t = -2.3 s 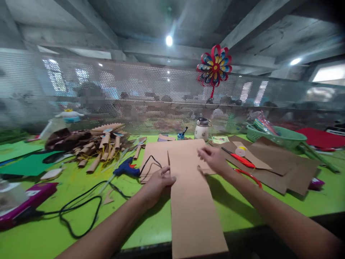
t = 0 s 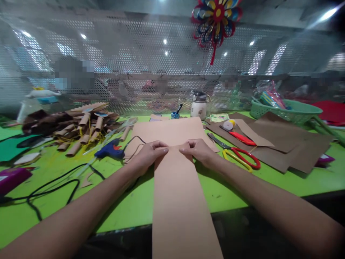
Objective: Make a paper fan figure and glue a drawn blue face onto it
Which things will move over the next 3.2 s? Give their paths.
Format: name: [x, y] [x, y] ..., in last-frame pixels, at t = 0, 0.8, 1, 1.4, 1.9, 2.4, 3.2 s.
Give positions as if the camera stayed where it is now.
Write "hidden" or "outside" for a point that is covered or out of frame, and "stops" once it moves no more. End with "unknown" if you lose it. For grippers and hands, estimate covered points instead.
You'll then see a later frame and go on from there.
long tan paper strip: [180, 195] [186, 197] [185, 195] [188, 191] [184, 190] stops

